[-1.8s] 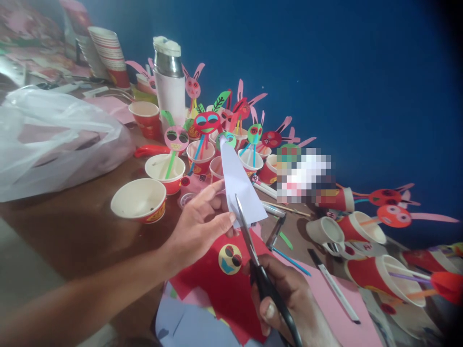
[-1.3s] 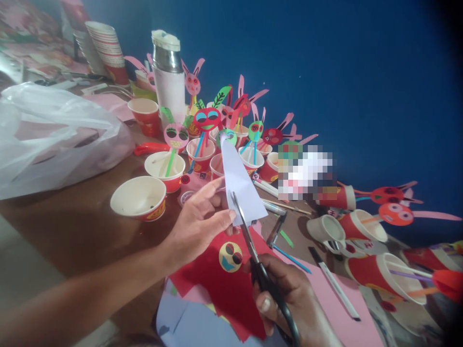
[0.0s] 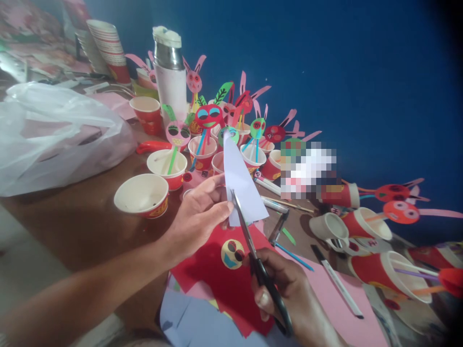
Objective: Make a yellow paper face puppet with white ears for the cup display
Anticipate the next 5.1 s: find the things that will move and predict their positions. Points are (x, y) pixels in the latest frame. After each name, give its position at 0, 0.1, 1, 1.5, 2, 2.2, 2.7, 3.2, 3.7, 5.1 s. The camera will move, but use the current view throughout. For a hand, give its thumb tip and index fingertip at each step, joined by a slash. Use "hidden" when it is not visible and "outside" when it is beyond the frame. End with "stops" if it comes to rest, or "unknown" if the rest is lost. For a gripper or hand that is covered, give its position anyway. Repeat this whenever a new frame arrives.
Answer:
black-handled scissors: (256, 261) (256, 261) (256, 255) (257, 258) (257, 260) (257, 262) (256, 264) (257, 264) (257, 263) (263, 274)
white paper sheet: (242, 187) (243, 187) (243, 190) (242, 193) (246, 203) (246, 205) (245, 210) (246, 214) (247, 214) (264, 206)
left hand: (237, 201)/(241, 178) (237, 203)/(242, 179) (231, 212)/(246, 188) (229, 214)/(239, 206) (228, 224)/(242, 214) (227, 226)/(240, 216) (219, 231)/(207, 233) (220, 233)/(245, 218) (222, 230)/(241, 218) (231, 203)/(226, 219)
right hand: (246, 298)/(239, 268) (245, 299)/(239, 268) (248, 296)/(243, 266) (250, 294)/(243, 265) (252, 298)/(245, 264) (255, 300)/(245, 266) (254, 309)/(250, 278) (253, 307)/(243, 267) (252, 304)/(245, 269) (274, 327)/(244, 283)

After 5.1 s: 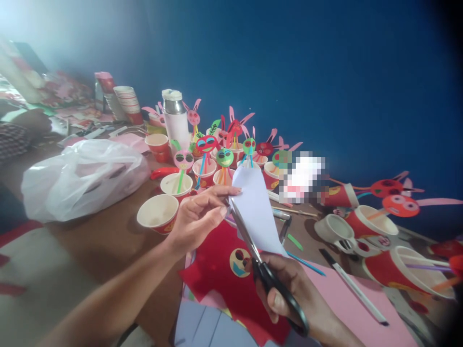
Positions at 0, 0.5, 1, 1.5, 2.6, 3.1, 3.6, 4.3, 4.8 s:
black-handled scissors: (260, 265) (258, 266) (258, 266) (268, 262) (282, 236) (260, 242) (245, 253) (252, 241) (249, 241)
white paper sheet: (255, 209) (271, 214) (274, 216) (272, 217) (249, 214) (240, 237) stops
small white paper ear cutout: hidden hidden hidden hidden (241, 215) (195, 243) (212, 278) (233, 270) (233, 270)
left hand: (227, 208)/(224, 220) (229, 211)/(223, 225) (229, 212)/(223, 225) (227, 210)/(224, 223) (230, 214)/(228, 225) (195, 242)/(197, 254) (215, 265)/(215, 270) (198, 265)/(206, 255) (208, 266)/(214, 260)
right hand: (267, 300)/(247, 278) (260, 303)/(243, 282) (260, 301)/(242, 276) (269, 300)/(251, 272) (266, 253)/(274, 233) (251, 257)/(254, 241) (228, 279)/(239, 256) (236, 259)/(243, 244) (240, 258)/(242, 243)

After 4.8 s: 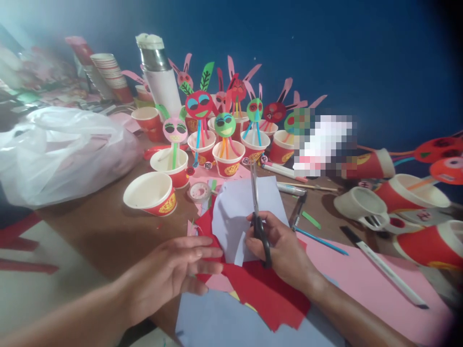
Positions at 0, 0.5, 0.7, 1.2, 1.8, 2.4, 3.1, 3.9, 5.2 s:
black-handled scissors: (257, 220) (258, 219) (257, 219) (246, 217) (242, 218) (241, 218) (242, 217) (241, 218) (241, 212)
white paper sheet: (246, 213) (246, 213) (246, 213) (257, 212) (259, 212) (259, 216) (260, 214) (260, 214) (256, 209)
small white paper ear cutout: (239, 251) (239, 251) (239, 251) (232, 246) (233, 238) (233, 244) (233, 239) (233, 238) hidden
left hand: (208, 249)/(216, 242) (228, 240)/(219, 256) (232, 239)/(225, 255) (235, 235)/(240, 245) (236, 234)/(236, 244) (231, 246)/(231, 249) (239, 251)/(237, 248) (234, 251)/(234, 246) (232, 244)/(237, 238)
right hand: (246, 239)/(248, 222) (243, 242)/(248, 223) (245, 241)/(248, 224) (240, 238)/(240, 223) (238, 233)/(237, 219) (237, 234)/(237, 220) (237, 234)/(238, 219) (237, 236)/(237, 220) (236, 232)/(238, 212)

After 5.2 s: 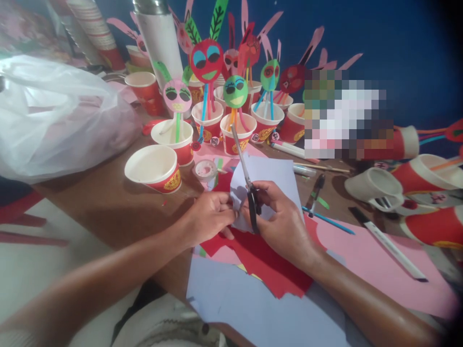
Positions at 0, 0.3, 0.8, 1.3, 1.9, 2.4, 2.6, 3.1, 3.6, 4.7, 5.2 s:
black-handled scissors: (250, 190) (247, 191) (248, 192) (249, 193) (248, 191) (280, 204) (294, 217) (241, 277) (232, 266) (305, 195) (314, 200)
white paper sheet: (265, 188) (267, 190) (267, 191) (268, 191) (267, 191) (255, 181) (258, 186) (261, 193) (259, 195) (261, 195) (246, 195)
left hand: (242, 221)/(247, 215) (243, 222)/(246, 216) (242, 222)/(242, 218) (244, 225)/(245, 219) (243, 222)/(247, 217) (240, 204)/(232, 206) (241, 209)/(238, 208) (239, 211)/(236, 212) (237, 218)/(231, 215) (236, 213)/(243, 210) (220, 215)/(224, 216)
right hand: (245, 209)/(247, 190) (243, 210)/(246, 192) (243, 208)/(244, 192) (243, 208)/(245, 192) (243, 207)/(245, 191) (270, 217)/(270, 208) (274, 242)/(280, 216) (263, 263)/(247, 256) (252, 255)/(239, 244) (313, 210)/(311, 191) (332, 210)/(321, 196)

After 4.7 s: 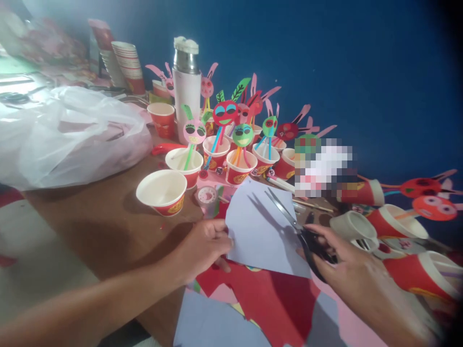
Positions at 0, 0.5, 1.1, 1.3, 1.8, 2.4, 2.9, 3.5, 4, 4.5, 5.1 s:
black-handled scissors: (300, 231) (306, 236) (323, 264) stops
white paper sheet: (263, 228) (252, 228) (249, 200) (293, 226) (293, 234) (296, 244) (292, 241) (279, 235) (286, 237) stops
left hand: (239, 245)/(245, 242) (227, 246)/(231, 247) (242, 238)/(245, 223) (269, 257)/(270, 239) (271, 267)/(269, 267) (276, 268)/(268, 271) (275, 277)/(266, 283) (264, 261)/(254, 270) (266, 262)/(256, 269) (261, 253)/(255, 263) (259, 253)/(254, 263)
right hand: (307, 247)/(305, 228) (323, 248)/(312, 233) (311, 291)/(283, 268) (287, 297)/(258, 249) (272, 257)/(271, 261) (275, 254)/(275, 269) (272, 260)/(275, 285) (268, 262)/(263, 275) (266, 264)/(259, 270) (264, 263)/(258, 263) (263, 265)/(257, 267)

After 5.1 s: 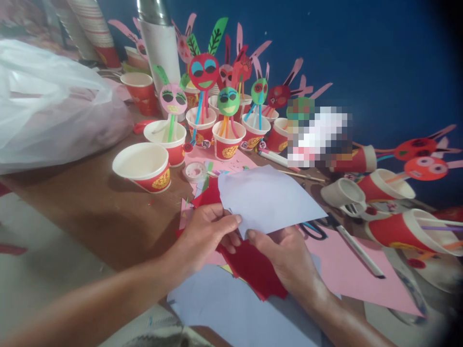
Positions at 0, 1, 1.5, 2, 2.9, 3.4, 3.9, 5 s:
black-handled scissors: (307, 227) (307, 227) (307, 227) (300, 214) (292, 197) (340, 202) hidden (253, 245)
white paper sheet: (269, 199) (270, 197) (268, 198) (262, 197) (239, 187) (232, 183) (228, 178) (227, 184)
left hand: (243, 218)/(239, 228) (244, 215)/(238, 225) (243, 217)/(238, 226) (238, 211)/(233, 222) (225, 202)/(222, 214) (222, 197)/(217, 208) (215, 192)/(211, 200) (222, 200)/(223, 206)
right hand: (247, 228)/(240, 230) (249, 227)/(246, 229) (250, 227)/(242, 219) (285, 249)/(277, 236) (303, 215)/(298, 200) (343, 224)/(328, 198) unknown

